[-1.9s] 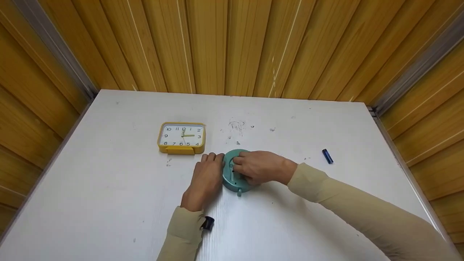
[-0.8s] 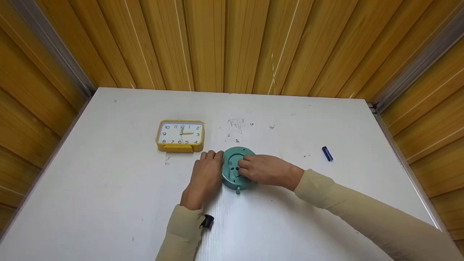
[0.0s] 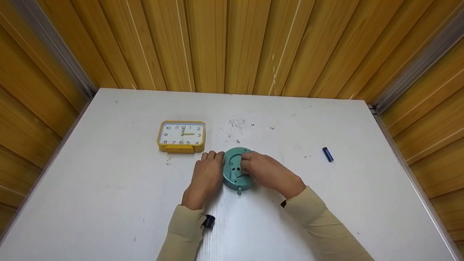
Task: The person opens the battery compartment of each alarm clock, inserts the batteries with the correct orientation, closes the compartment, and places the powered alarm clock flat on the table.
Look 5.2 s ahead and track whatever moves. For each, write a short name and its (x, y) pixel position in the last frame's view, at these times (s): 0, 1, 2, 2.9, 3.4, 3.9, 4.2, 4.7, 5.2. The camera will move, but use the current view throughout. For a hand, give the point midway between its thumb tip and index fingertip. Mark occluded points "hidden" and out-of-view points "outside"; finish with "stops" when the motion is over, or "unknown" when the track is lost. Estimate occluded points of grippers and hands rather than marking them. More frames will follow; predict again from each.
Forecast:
teal battery cover: (244, 174) (242, 172) (242, 173) (242, 172) (241, 172) (240, 172) (241, 173) (254, 168) (264, 155)
right hand: (248, 175) (247, 172) (245, 175) (247, 174) (248, 176) (247, 176) (247, 176) (256, 170) (271, 160)

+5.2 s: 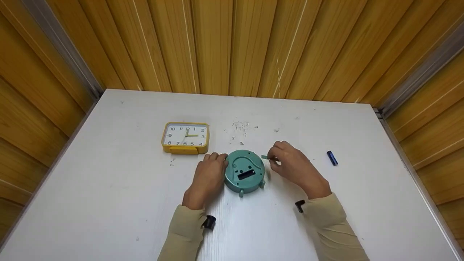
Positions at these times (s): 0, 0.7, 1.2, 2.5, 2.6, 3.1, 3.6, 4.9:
teal battery cover: (268, 158) (279, 161) hidden (311, 167) stops
blue and black AA battery: (332, 158) (332, 158) (332, 158) hidden hidden (332, 153) (332, 153) (325, 148)
right hand: (274, 163) (286, 165) (289, 165) (330, 151) (332, 152) (336, 156) (336, 156) (326, 152)

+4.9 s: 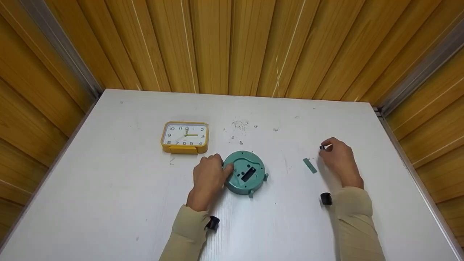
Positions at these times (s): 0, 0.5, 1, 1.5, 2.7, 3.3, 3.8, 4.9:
blue and black AA battery: (324, 147) (323, 147) (321, 147) (319, 147) (298, 144) (288, 148) (276, 152) (263, 156)
right hand: (326, 151) (324, 150) (323, 151) (321, 150) (301, 147) (289, 149) (278, 153) (262, 160)

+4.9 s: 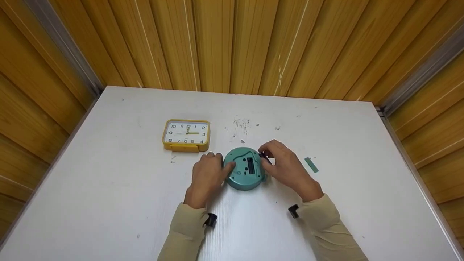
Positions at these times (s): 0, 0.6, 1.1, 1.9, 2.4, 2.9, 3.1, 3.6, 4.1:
blue and black AA battery: (265, 155) (264, 161) (264, 162) (263, 160) (258, 159) (257, 159) (256, 160) (254, 164) hidden
right hand: (264, 159) (262, 163) (263, 166) (265, 165) (263, 164) (260, 163) (259, 165) (252, 168) (251, 164)

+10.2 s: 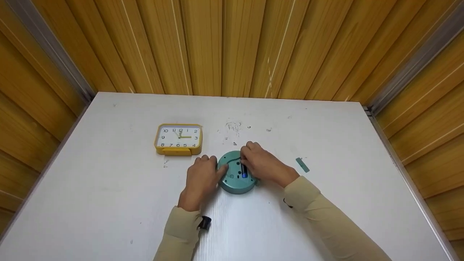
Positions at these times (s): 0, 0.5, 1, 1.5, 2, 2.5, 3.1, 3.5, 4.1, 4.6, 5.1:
right hand: (246, 163) (245, 162) (246, 163) (247, 164) (247, 164) (253, 160) (272, 154) (290, 155) (303, 159) (304, 165) (306, 158)

